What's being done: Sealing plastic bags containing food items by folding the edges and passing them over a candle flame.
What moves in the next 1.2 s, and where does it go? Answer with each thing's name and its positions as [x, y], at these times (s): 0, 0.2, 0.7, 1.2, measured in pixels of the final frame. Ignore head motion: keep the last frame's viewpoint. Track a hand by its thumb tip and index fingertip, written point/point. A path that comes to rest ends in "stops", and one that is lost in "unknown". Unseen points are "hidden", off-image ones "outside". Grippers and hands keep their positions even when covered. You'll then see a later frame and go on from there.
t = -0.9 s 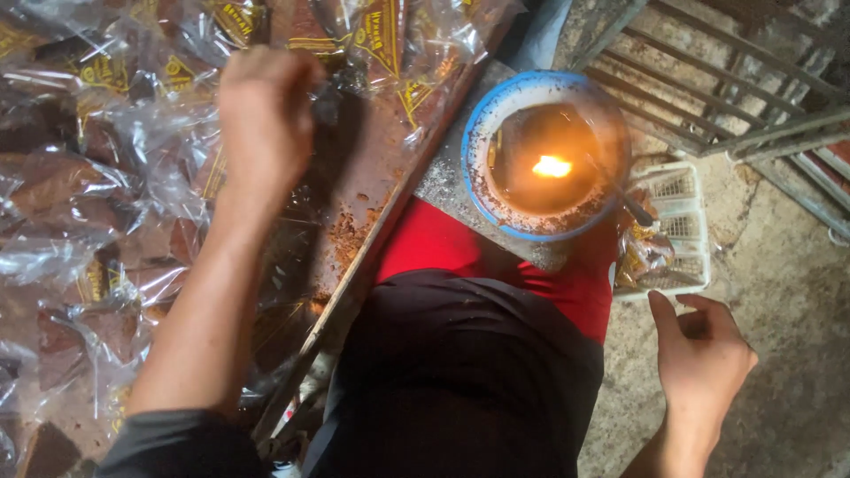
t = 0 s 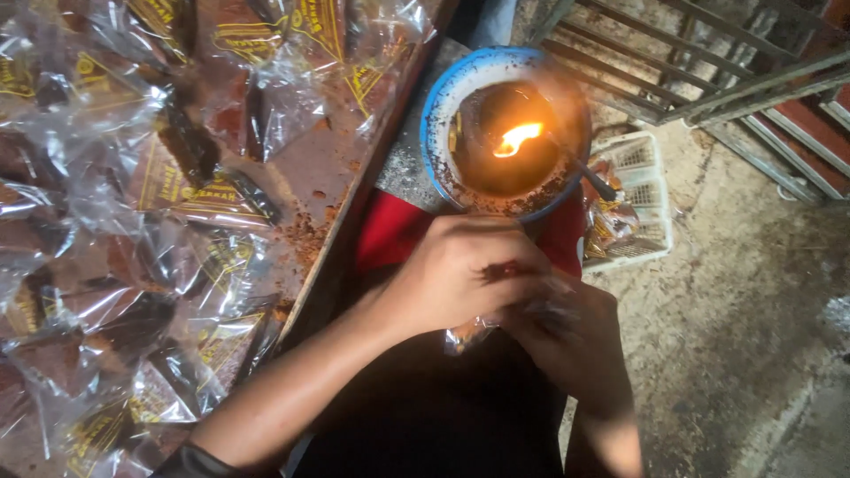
clear plastic bag with brown cake slice: [502, 305] [541, 274] [515, 287] [525, 292]
left hand: [543, 267]/[534, 270] [550, 314]/[547, 219] [493, 269]/[515, 286] [512, 299]/[515, 293]
right hand: [493, 316]/[516, 288] [561, 273]/[548, 276] [516, 308]/[565, 235] [577, 280]/[574, 286]

